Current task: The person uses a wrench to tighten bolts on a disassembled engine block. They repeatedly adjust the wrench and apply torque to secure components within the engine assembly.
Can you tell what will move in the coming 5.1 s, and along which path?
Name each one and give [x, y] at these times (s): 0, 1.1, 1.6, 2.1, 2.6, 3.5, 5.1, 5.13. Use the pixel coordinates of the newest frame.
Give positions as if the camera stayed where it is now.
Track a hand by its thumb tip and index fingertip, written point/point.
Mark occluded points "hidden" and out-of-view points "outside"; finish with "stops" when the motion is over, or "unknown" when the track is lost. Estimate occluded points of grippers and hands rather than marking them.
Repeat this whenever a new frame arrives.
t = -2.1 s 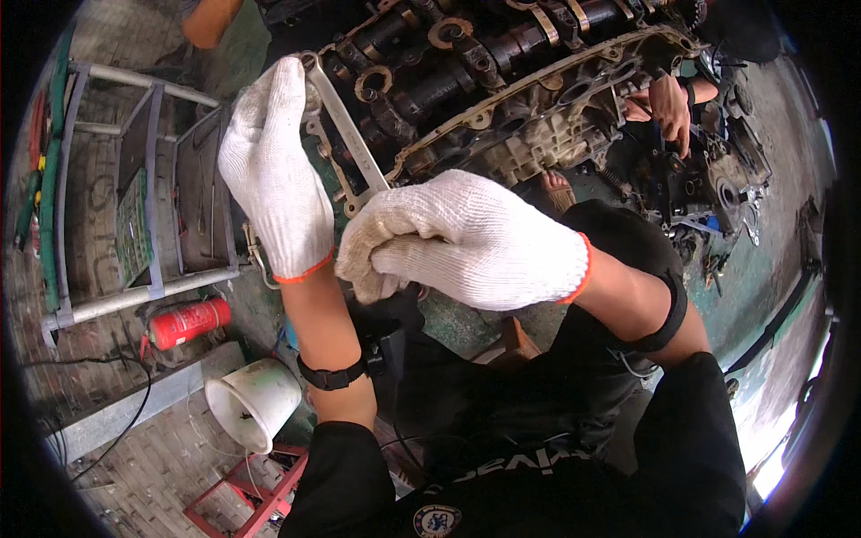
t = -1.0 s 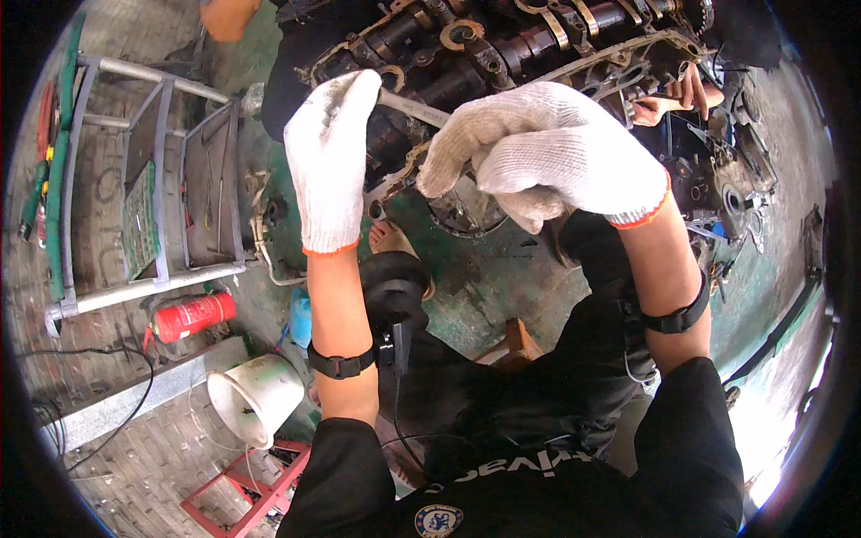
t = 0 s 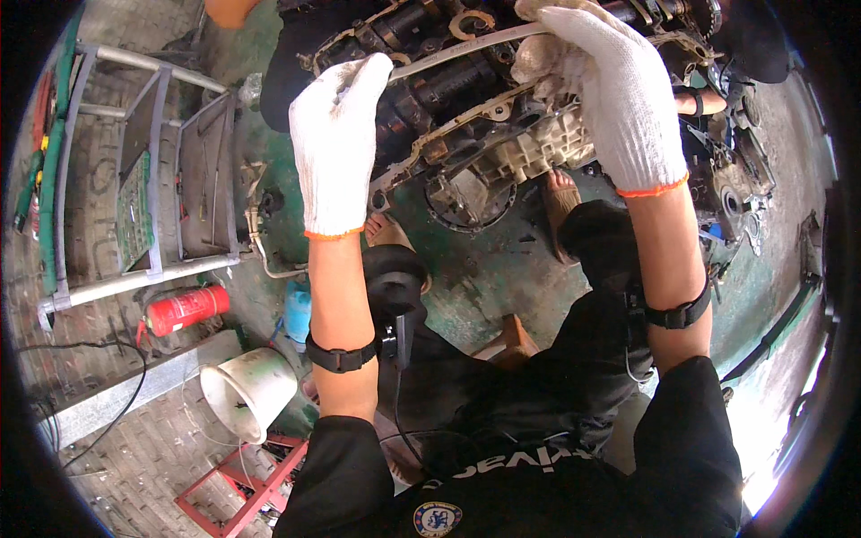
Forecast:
silver combination wrench: [474, 44] [372, 164] [416, 121] [453, 95] [478, 84] [367, 151] [473, 74] [473, 74]
left hand: [383, 63]/[374, 64] [379, 67]/[373, 78] [337, 74]/[345, 84] [372, 76]/[365, 69] [385, 66]/[378, 67] [388, 92]/[379, 72] [377, 64]/[378, 65] [376, 64]/[377, 65]
right hand: [560, 8]/[528, 11] [351, 220]/[343, 211] [411, 132]/[407, 134] [468, 75]/[442, 72] [503, 62]/[485, 70] [359, 221]/[344, 226] [520, 76]/[482, 74] [521, 74]/[483, 71]

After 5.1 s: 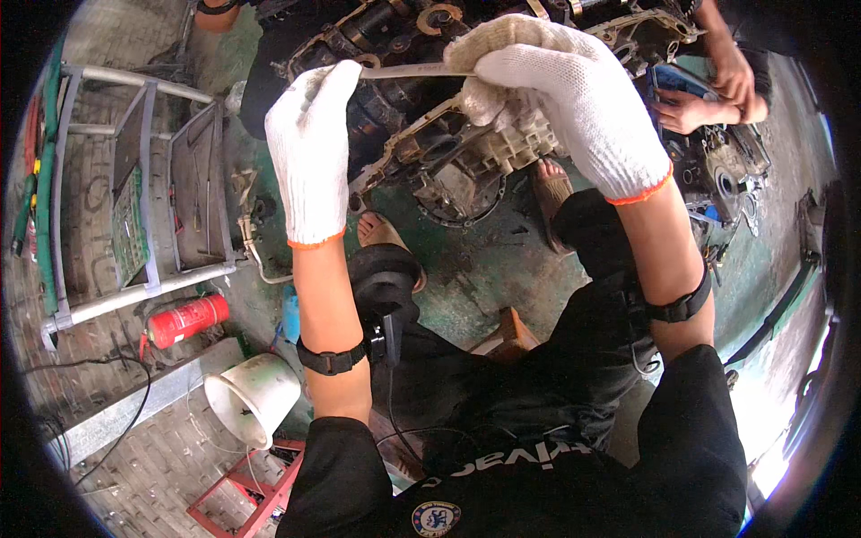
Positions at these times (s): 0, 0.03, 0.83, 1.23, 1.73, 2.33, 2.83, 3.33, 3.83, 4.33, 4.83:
silver combination wrench: [441, 69] [441, 69] [356, 156] [398, 122] [435, 91] [361, 151] [398, 122] [439, 71] [437, 72] [427, 88] [381, 160]
right hand: [486, 66]/[449, 67] [487, 64]/[450, 65] [366, 204]/[350, 206] [416, 155]/[406, 152] [477, 93]/[442, 87] [359, 215]/[344, 215] [410, 151]/[381, 155] [484, 69]/[452, 68] [480, 68]/[448, 72] [462, 114]/[431, 129] [382, 250]/[365, 236]

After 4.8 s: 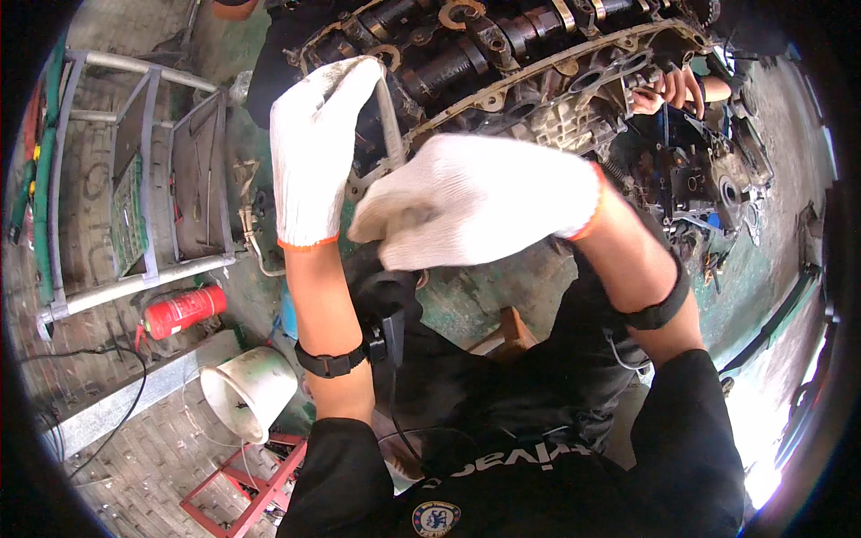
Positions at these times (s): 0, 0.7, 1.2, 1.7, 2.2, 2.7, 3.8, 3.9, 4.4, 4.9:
silver combination wrench: [396, 155] [385, 158] [418, 134] [430, 97] [383, 150] [350, 154] [404, 116] [409, 108] [430, 103] [450, 63]
left hand: [368, 70]/[364, 64] [359, 61]/[365, 59] [351, 58]/[354, 56] [356, 60]/[354, 56] [372, 67]/[366, 59] [369, 87]/[366, 68] [337, 67]/[356, 67] [318, 60]/[348, 62] [368, 51]/[364, 67] [382, 53]/[366, 65]
right hand: [396, 247]/[377, 232] [380, 239]/[366, 238] [416, 155]/[392, 86] [445, 89]/[425, 72] [395, 207]/[365, 189] [335, 213]/[319, 218] [442, 187]/[408, 197] [448, 178]/[412, 192] [445, 128]/[419, 144] [489, 34]/[470, 61]

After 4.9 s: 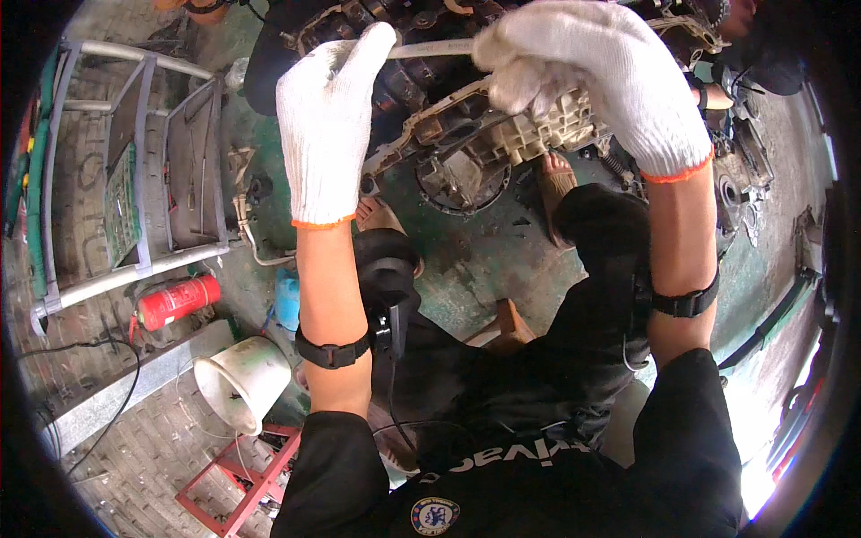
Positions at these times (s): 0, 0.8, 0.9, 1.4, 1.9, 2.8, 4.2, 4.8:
silver combination wrench: [457, 47] [376, 146] [394, 135] [460, 75] [388, 128] [430, 93] [415, 98] [453, 67]
left hand: [386, 35]/[368, 49] [320, 37]/[334, 36] [338, 38]/[346, 41] [371, 45]/[358, 48] [376, 51]/[367, 44] [362, 44]/[355, 46] [346, 53]/[347, 50] [372, 48]/[363, 45]
right hand: [501, 16]/[479, 45] [396, 253]/[379, 246] [411, 226]/[375, 207] [494, 53]/[460, 51] [391, 201]/[370, 188] [462, 121]/[410, 100] [435, 138]/[406, 150] [494, 73]/[460, 79]

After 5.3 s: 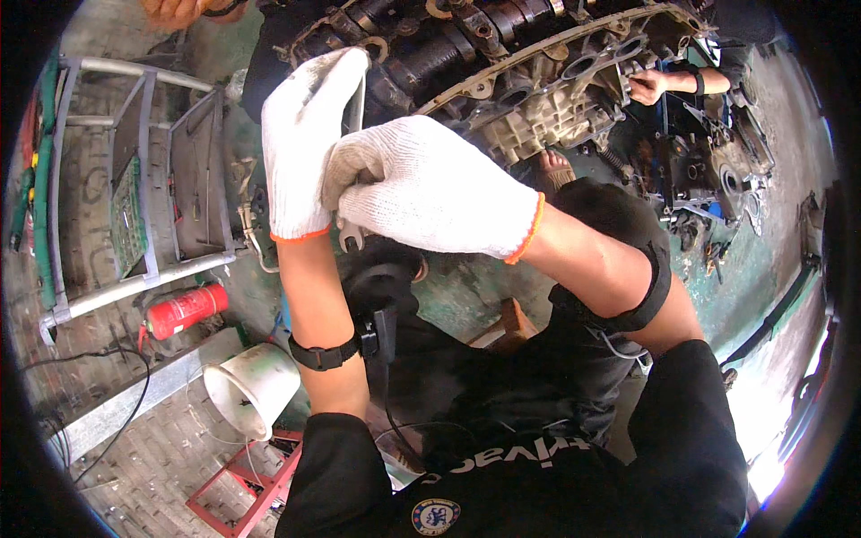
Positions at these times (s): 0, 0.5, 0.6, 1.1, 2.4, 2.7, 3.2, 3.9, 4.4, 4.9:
silver combination wrench: [354, 134] [364, 129] [377, 102] [441, 61] [446, 61] [444, 63] [374, 141] [371, 138] [426, 76] [442, 66]
left hand: [348, 60]/[351, 57] [315, 56]/[330, 52] [313, 55]/[328, 54] unknown
right hand: [354, 201]/[335, 198] [382, 163]/[364, 167] [401, 127]/[379, 131] [473, 48]/[459, 54] [475, 53]/[462, 46] [466, 63]/[447, 61] [365, 211]/[355, 212] [390, 222]/[341, 221] [451, 83]/[434, 63] [463, 52]/[439, 55]

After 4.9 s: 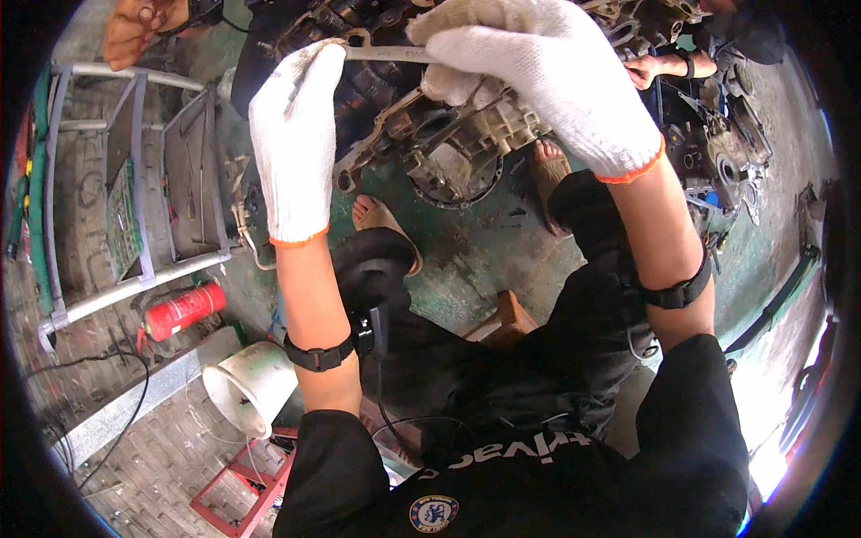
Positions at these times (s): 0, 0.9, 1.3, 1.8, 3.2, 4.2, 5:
silver combination wrench: [424, 55] [438, 51] [383, 132] [339, 140] [428, 62] [389, 118] [397, 93]
right hand: [441, 37]/[419, 43] [473, 66]/[480, 84] [377, 125]/[396, 125] [339, 164]/[345, 195] [452, 57]/[437, 75] [397, 153]/[380, 149] [393, 101]/[373, 114]

